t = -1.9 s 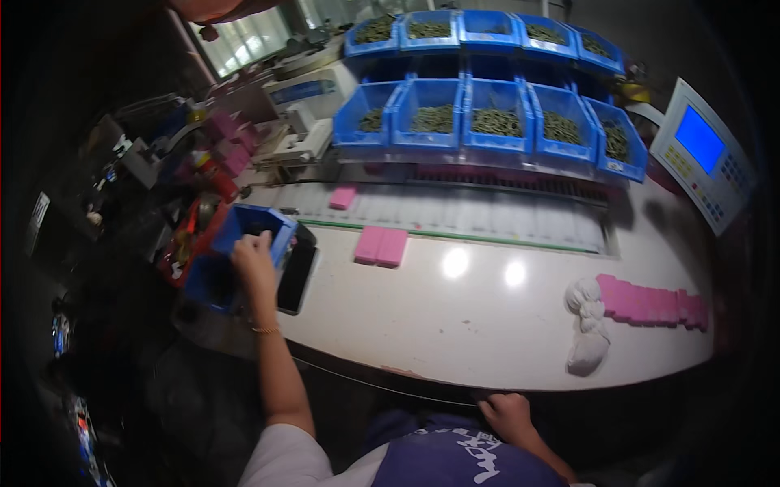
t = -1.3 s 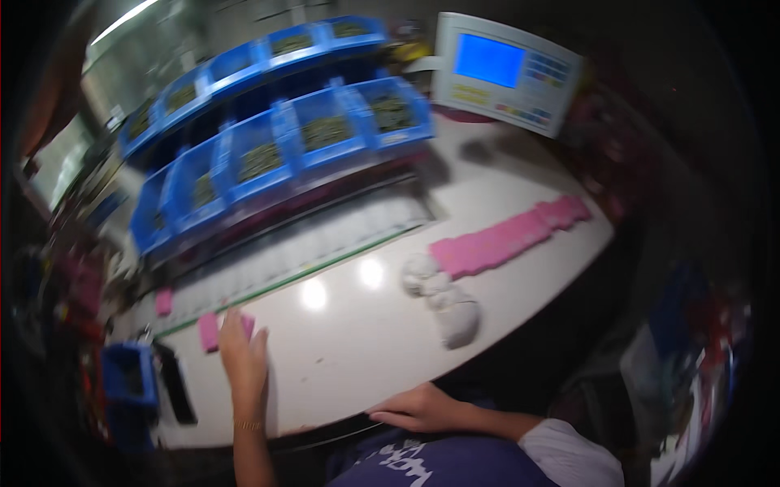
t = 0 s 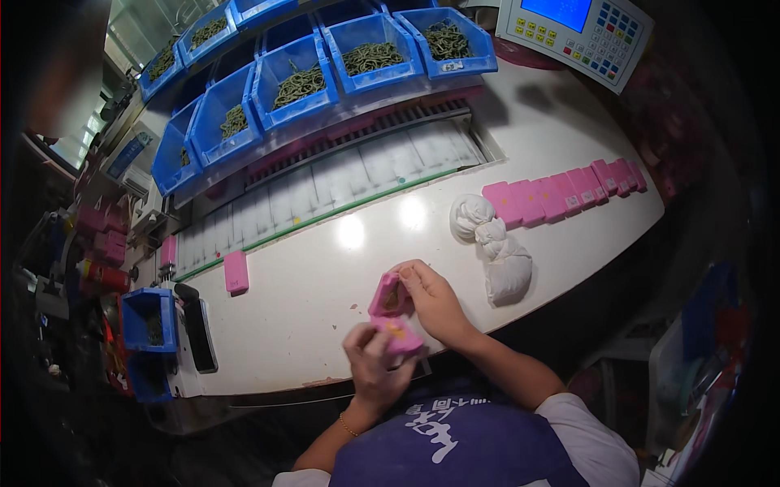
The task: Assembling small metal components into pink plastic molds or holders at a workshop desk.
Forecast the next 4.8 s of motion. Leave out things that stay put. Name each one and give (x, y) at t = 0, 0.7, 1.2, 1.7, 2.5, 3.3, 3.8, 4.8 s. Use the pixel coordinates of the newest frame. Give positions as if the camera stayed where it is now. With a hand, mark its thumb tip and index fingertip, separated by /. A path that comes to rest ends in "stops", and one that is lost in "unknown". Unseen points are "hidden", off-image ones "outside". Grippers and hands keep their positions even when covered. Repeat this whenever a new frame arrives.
pink rubber mold: (395, 319) (387, 340) (392, 345) (381, 323) (382, 293) (389, 324) (327, 308) (312, 237)
knotted white cloth pouch: (492, 246) (492, 246) (492, 246) (488, 237) (397, 336) (476, 250) stops
dark green ring with stem: (392, 300) (380, 321) (394, 294) (407, 270) (407, 270) (407, 270) (398, 288) (430, 305)
left hand: (410, 348)/(389, 330) (348, 293)/(395, 306) (364, 300)/(410, 314) (348, 277)/(389, 280) (355, 275)/(387, 278) (386, 324)/(387, 313) (343, 326)/(331, 300) (299, 224)/(289, 221)
right hand: (401, 271)/(390, 280) (392, 343)/(392, 294) (410, 307)/(399, 293) (497, 267)/(487, 233) (423, 373)/(389, 352) (401, 325)/(395, 307) (413, 303)/(417, 288) (447, 311)/(448, 310)

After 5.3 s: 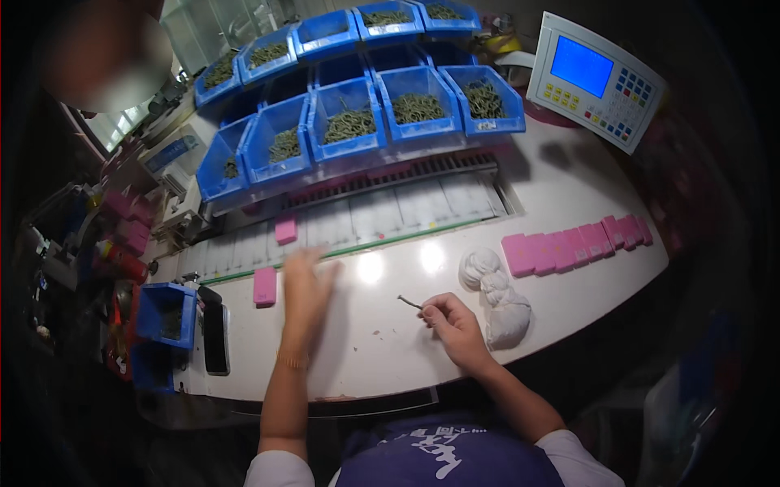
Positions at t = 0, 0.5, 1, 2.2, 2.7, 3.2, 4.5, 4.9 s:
dark green ring with stem: (411, 303) (366, 309) (378, 315) (387, 314) (386, 312) (383, 313) (382, 318) (382, 322)
left hand: (336, 266)/(323, 248) (376, 316)/(380, 312) (389, 321)/(390, 315) (378, 316)/(382, 307) (376, 322)/(378, 306) (373, 320)/(376, 308) (369, 325)/(372, 318) (369, 328)/(370, 320)
right hand: (426, 309)/(422, 310) (394, 324)/(390, 315) (404, 312)/(399, 333) (400, 321)/(396, 301) (397, 319)/(393, 303) (394, 320)/(391, 306) (392, 325)/(390, 310) (391, 326)/(389, 311)

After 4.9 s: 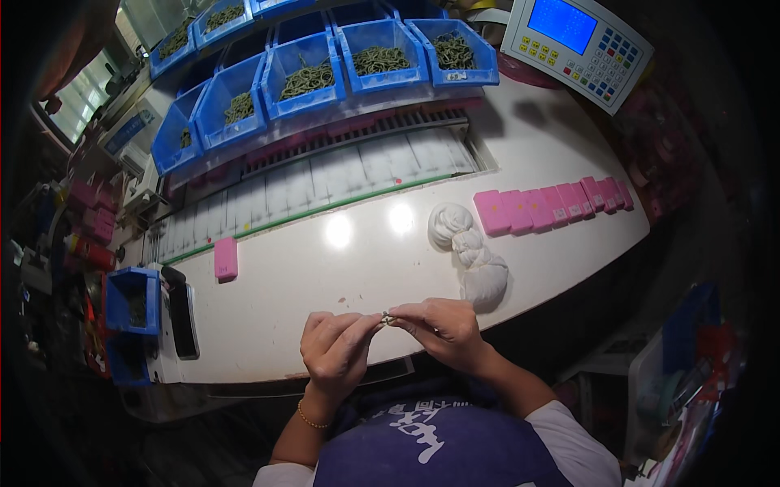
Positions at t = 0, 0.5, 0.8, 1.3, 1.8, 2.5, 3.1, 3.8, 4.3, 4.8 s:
pink rubber mold: (225, 259) (225, 259) (225, 259) (225, 259) (225, 259) (225, 259) (225, 259) (225, 259) (318, 342) (393, 327)
pink rubber mold: (625, 195) (625, 195) (625, 195) (625, 195) (625, 195) (625, 195) (507, 257) (442, 249) (443, 238) (443, 238)
row of pink rubber molds: (548, 206) (548, 206) (548, 206) (548, 206) (548, 206) (548, 206) (420, 305) (330, 278) (332, 262) (332, 262)
knotted white cloth pouch: (469, 254) (469, 254) (469, 254) (469, 254) (469, 254) (430, 212) (513, 242) (430, 261) (523, 272) (523, 272)
dark green ring with stem: (388, 319) (389, 338) (407, 290) (410, 208) hidden hidden hidden hidden hidden hidden
left hand: (374, 326)/(375, 317) (375, 345)/(376, 336) (365, 385)/(366, 378) (384, 391)/(385, 384) (375, 396)/(377, 388) (216, 444)/(198, 436) (367, 365)/(350, 324) (289, 309)/(257, 277) (335, 349)/(308, 329) (401, 350)/(384, 318)
right hand: (396, 324)/(394, 309) (402, 340)/(400, 330) (416, 296)/(419, 288) (411, 214)/(416, 211) (400, 247)/(415, 235) (443, 233)/(447, 219) (505, 257)/(516, 245) (440, 277)/(451, 256) (424, 290)/(434, 283) (395, 334)/(379, 319)

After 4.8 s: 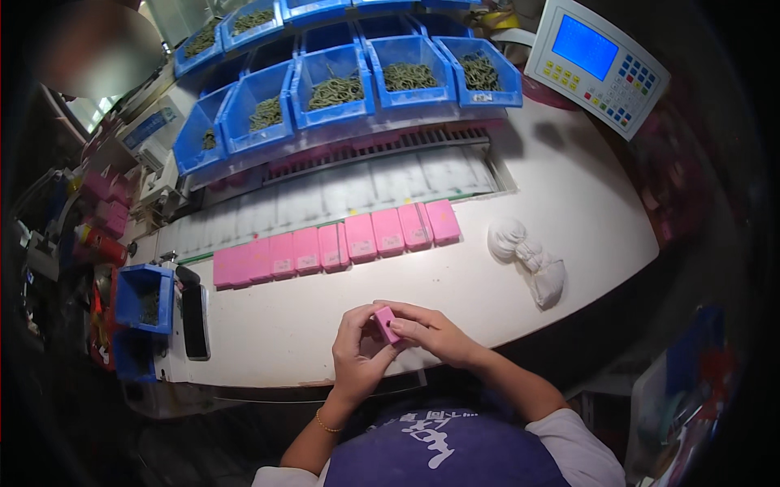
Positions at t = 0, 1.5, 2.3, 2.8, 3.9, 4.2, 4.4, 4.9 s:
pink rubber mold: (386, 325) (417, 308) (460, 301) (439, 327) (444, 356) (464, 355) (471, 353) (475, 349)
dark green ring with stem: hidden hidden (409, 307) (393, 325) (413, 340) (420, 341) stops
left hand: (399, 340)/(380, 307) (397, 336)/(384, 342) (398, 324)/(387, 307) (406, 333)/(411, 329) (405, 347)/(411, 330) (411, 346)/(417, 330) stops
right hand: (392, 324)/(376, 307) (408, 339)/(408, 318) (428, 318)/(433, 311) (416, 335)/(422, 329) (432, 353)/(434, 336) (429, 346)/(429, 330) (429, 346)/(430, 330) (432, 341)/(432, 329)

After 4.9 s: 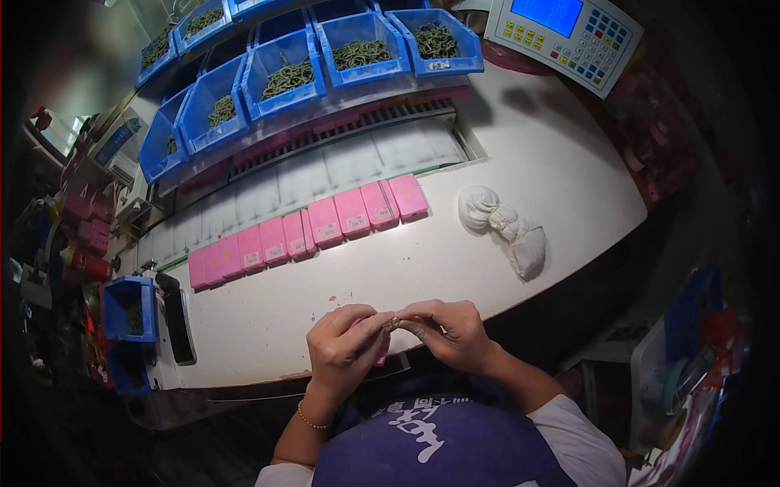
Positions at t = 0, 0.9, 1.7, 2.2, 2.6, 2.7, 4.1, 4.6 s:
pink rubber mold: (380, 349) (131, 400) (293, 339) (351, 283) (320, 304) (318, 307) (356, 284) (368, 297)
knotted white cloth pouch: (505, 228) (505, 228) (505, 228) (505, 228) (480, 217) (469, 216) (488, 227) (488, 227)
dark green ring with stem: (392, 323) (117, 376) hidden hidden hidden hidden hidden hidden
left hand: (384, 330)/(388, 315) (128, 375)/(133, 381) (311, 317)/(329, 266) (405, 308)/(361, 257) (320, 271)/(364, 273) (322, 271)/(366, 276) (333, 270)/(378, 278) (384, 315)/(380, 288)
right hand: (405, 324)/(403, 312) (409, 298)/(409, 298) (368, 338)/(364, 288) (442, 265)/(440, 234) (493, 239)/(477, 207) (488, 244)/(472, 212) (413, 281)/(406, 252) (396, 303)/(389, 285)

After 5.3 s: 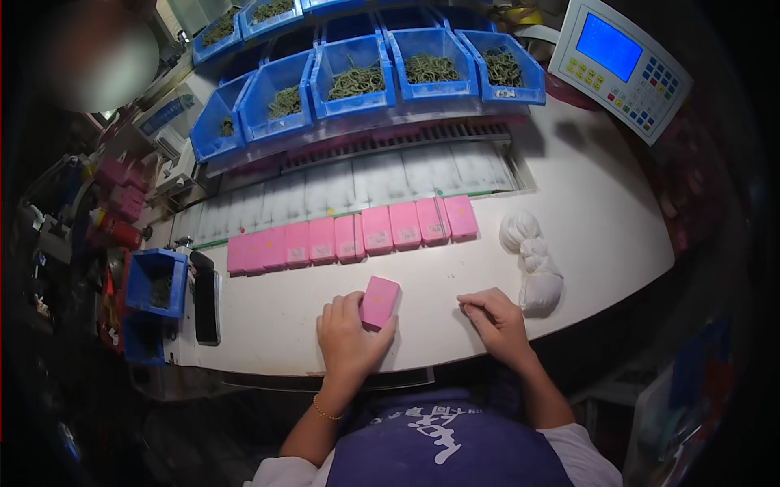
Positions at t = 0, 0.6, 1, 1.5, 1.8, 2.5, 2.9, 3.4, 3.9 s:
pink rubber mold: (379, 302) (300, 188) (299, 177) stops
pink rubber mold: (461, 217) (461, 217) (457, 217) (428, 322) (427, 328) (439, 305) (432, 340) stops
dark green ring with stem: hidden hidden hidden hidden hidden (454, 290) (427, 334) stops
left hand: (391, 320)/(361, 293) (315, 190)/(282, 192) (349, 291)/(351, 290) (416, 326)/(411, 294) (426, 338)/(416, 304) (428, 338)/(413, 301) (409, 319)/(437, 306) (400, 296)/(434, 314) (411, 297)/(440, 324)
right hand: (468, 309)/(463, 299) (466, 316)/(461, 306) (468, 251)/(471, 197) (421, 351)/(431, 290) (415, 340)/(421, 300) (477, 276)/(452, 285) (433, 307)/(425, 305) (432, 329)/(434, 307) (438, 337)/(444, 323)

